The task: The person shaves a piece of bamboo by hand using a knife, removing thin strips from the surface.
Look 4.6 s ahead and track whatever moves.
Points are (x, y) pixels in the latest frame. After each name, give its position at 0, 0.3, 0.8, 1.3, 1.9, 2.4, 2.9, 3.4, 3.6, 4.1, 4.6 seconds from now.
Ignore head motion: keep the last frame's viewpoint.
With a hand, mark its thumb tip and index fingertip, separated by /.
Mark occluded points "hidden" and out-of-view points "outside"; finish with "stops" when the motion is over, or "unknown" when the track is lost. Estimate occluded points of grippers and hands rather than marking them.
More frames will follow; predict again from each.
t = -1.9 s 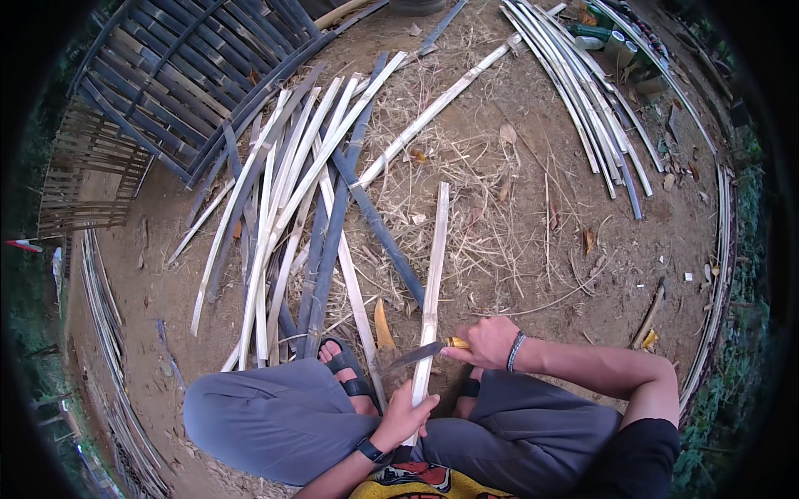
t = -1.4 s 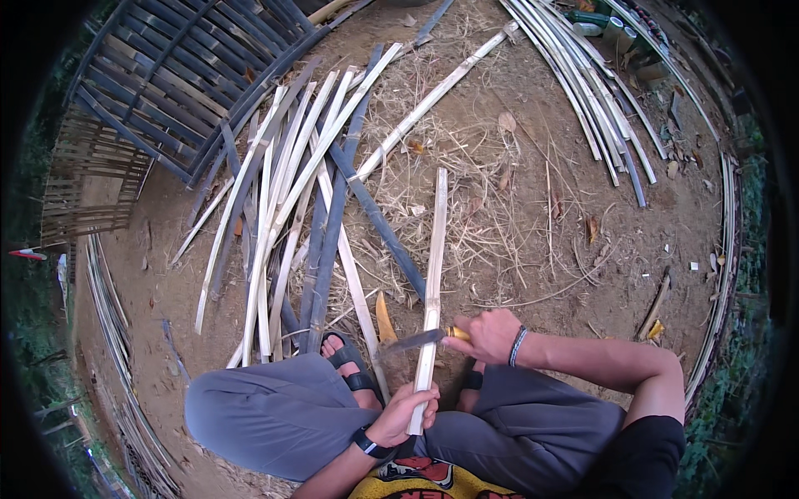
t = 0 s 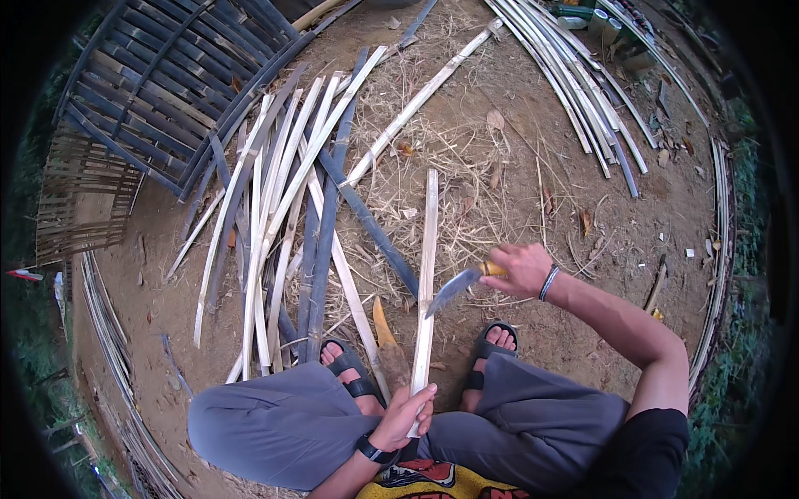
knife with yellow handle: (481, 269) (506, 241) (489, 253) (513, 198) (549, 199) (532, 188) (540, 182) (456, 288) (462, 316) (463, 249) (459, 288)
right hand: (483, 281)/(502, 262) (518, 250)/(526, 237) (503, 260)/(503, 254) (525, 207)/(533, 199) (558, 203)/(564, 199) (542, 194)/(545, 197) (546, 188)/(553, 182) (469, 306)/(477, 287) (468, 326)/(474, 307) (467, 258)/(483, 252) (463, 294)/(476, 283)

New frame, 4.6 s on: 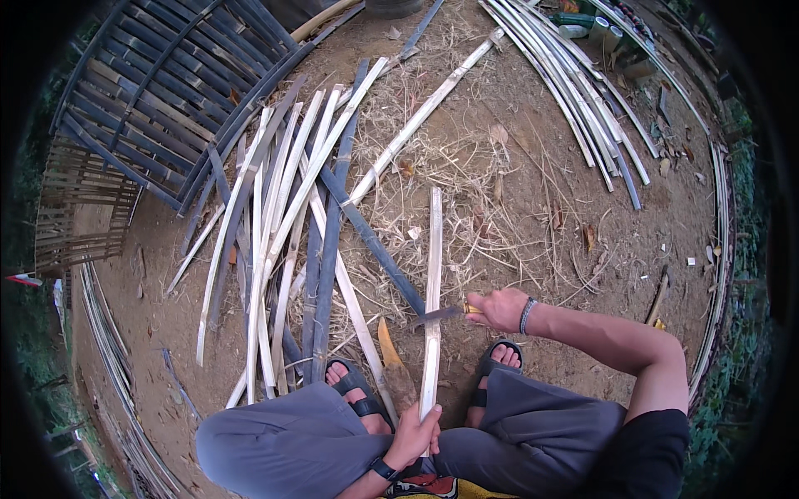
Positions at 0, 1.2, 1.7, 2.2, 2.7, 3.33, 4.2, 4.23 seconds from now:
short pale bamboo strip: (432, 328) (442, 347) (424, 319) (489, 329) (481, 331) (476, 332) stops
knife with yellow handle: (464, 308) (460, 321) (468, 314) (530, 338) (518, 337) (502, 329) (507, 310) (508, 309)
left hand: (438, 408)/(435, 417) (436, 435)/(431, 441) (427, 427)/(422, 431) (459, 427)/(454, 430) (448, 423)/(442, 434) stops
right hand: (469, 314)/(481, 303) (466, 331)/(480, 319) (471, 323)/(483, 317) (530, 348)/(541, 343) (518, 345)/(531, 340) (509, 330)/(521, 327) (508, 319)/(521, 314) (506, 325)/(519, 320)

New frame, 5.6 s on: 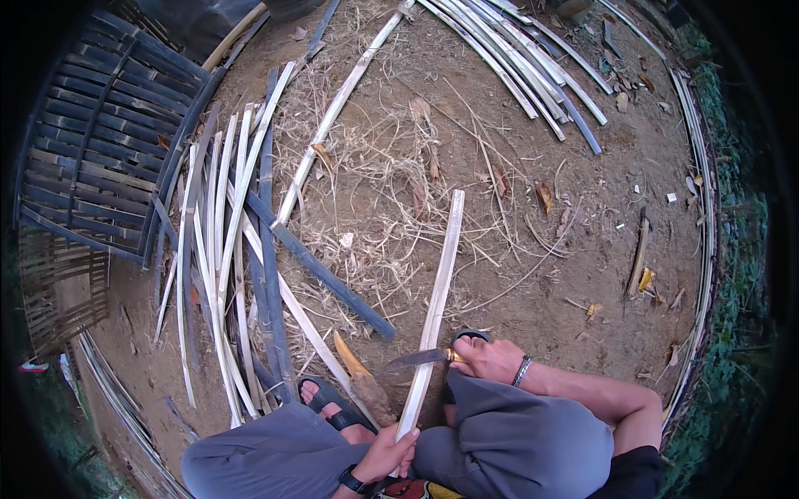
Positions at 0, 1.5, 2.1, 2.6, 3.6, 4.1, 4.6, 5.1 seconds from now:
knife with yellow handle: (447, 354) (450, 350) (449, 370) (450, 364) (455, 339) (452, 349) (461, 315) (465, 299)
right hand: (455, 359)/(469, 346) (457, 363)/(471, 346) (458, 369)/(471, 353) (460, 365)/(473, 350) (463, 352)/(475, 340) (461, 351)/(474, 341) (465, 326)/(479, 317) (468, 314)/(483, 305)

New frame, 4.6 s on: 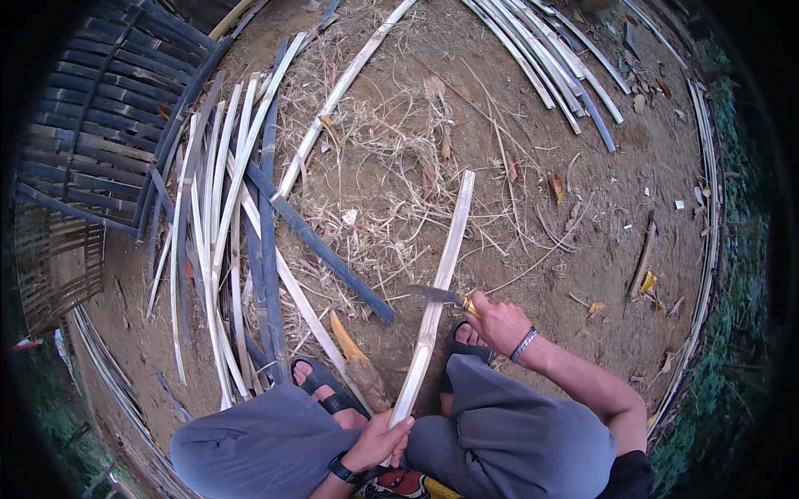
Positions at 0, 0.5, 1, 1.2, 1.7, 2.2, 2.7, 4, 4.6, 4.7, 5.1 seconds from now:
knife with yellow handle: (464, 302) (470, 286) (452, 325) (470, 288) (455, 333) (448, 298) (442, 302) (479, 278) (462, 293) (466, 284) (463, 279)
right hand: (468, 314)/(483, 306) (472, 301)/(487, 293) (462, 329)/(476, 320) (469, 311)/(484, 303) (466, 331)/(482, 321) (445, 325)/(450, 306) (442, 324)/(447, 306) (483, 286)/(496, 281) (465, 298)/(481, 292) (464, 295)/(479, 289) (465, 292)/(483, 287)

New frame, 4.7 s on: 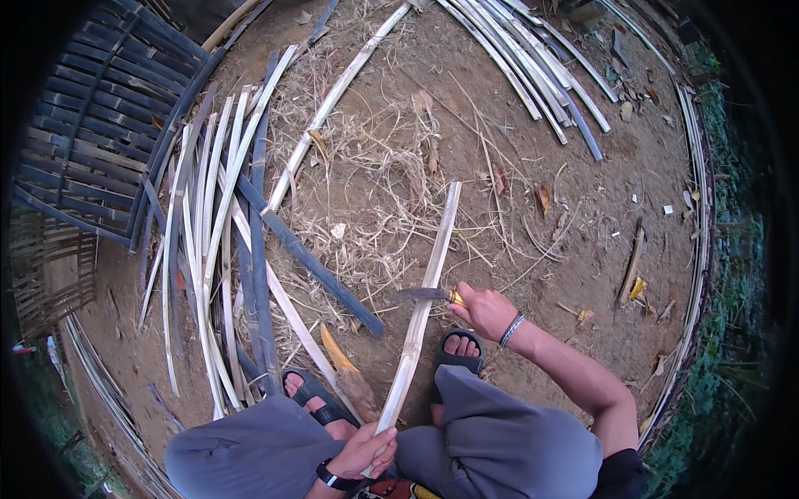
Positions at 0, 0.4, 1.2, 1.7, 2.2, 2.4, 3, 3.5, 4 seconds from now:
short pale bamboo strip: (416, 333) (412, 334) (419, 339) (416, 338) (414, 338) (414, 339) (295, 344) (118, 491) (137, 409)
knife with yellow handle: (452, 296) (449, 291) (450, 284) (451, 323) (452, 300) (460, 296) (407, 225) (193, 326) (319, 250)
left hand: (392, 429)/(394, 442) (388, 429)/(391, 444) (395, 433)/(397, 448) (394, 433)/(396, 445) (386, 431)/(395, 439) (347, 442)/(380, 406) (277, 346)/(301, 322) unknown
right hand: (450, 306)/(465, 300) (451, 304)/(469, 299) (451, 294)/(471, 289) (462, 317)/(479, 310) (453, 309)/(470, 302) (454, 311)/(471, 303) (410, 250)/(434, 240) (206, 363)/(228, 324) (326, 293)/(359, 286)

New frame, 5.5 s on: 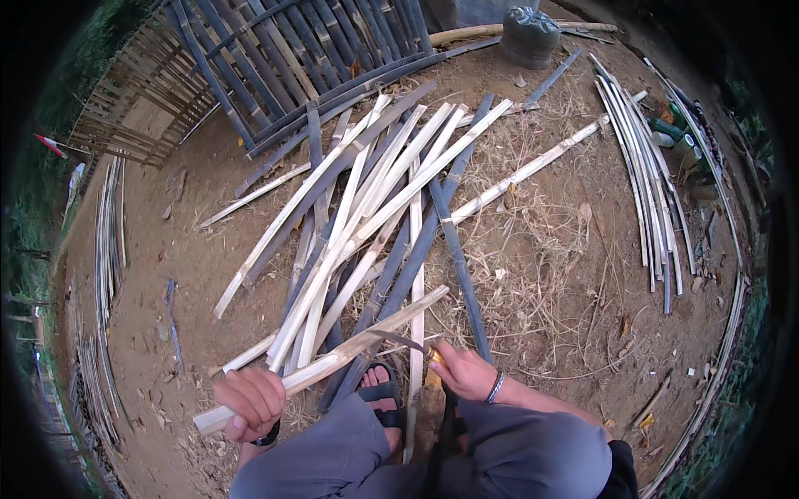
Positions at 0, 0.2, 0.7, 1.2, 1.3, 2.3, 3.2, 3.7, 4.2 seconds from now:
short pale bamboo strip: (343, 353) (338, 340) (361, 343) (367, 337) (362, 335) (370, 336) (365, 330) stops
knife with yellow handle: (428, 352) (401, 350) (424, 312) (418, 341) (420, 325) (419, 322) (445, 297) (426, 297) (418, 316)
left hand: (242, 418)/(256, 429) (227, 402)/(252, 417) (288, 432)/(294, 437) (275, 415)/(290, 429) (262, 405)/(281, 423) (282, 414)/(290, 428) (262, 407)/(274, 425) (251, 394)/(265, 412) (255, 404)/(269, 418)
right hand: (433, 363)/(437, 348) (406, 363)/(411, 345) (426, 330)/(439, 326) (420, 343)/(432, 338) (419, 339)/(431, 334) (420, 333)/(433, 327) (438, 303)/(449, 304) (424, 307)/(435, 305) (425, 320)/(437, 319)

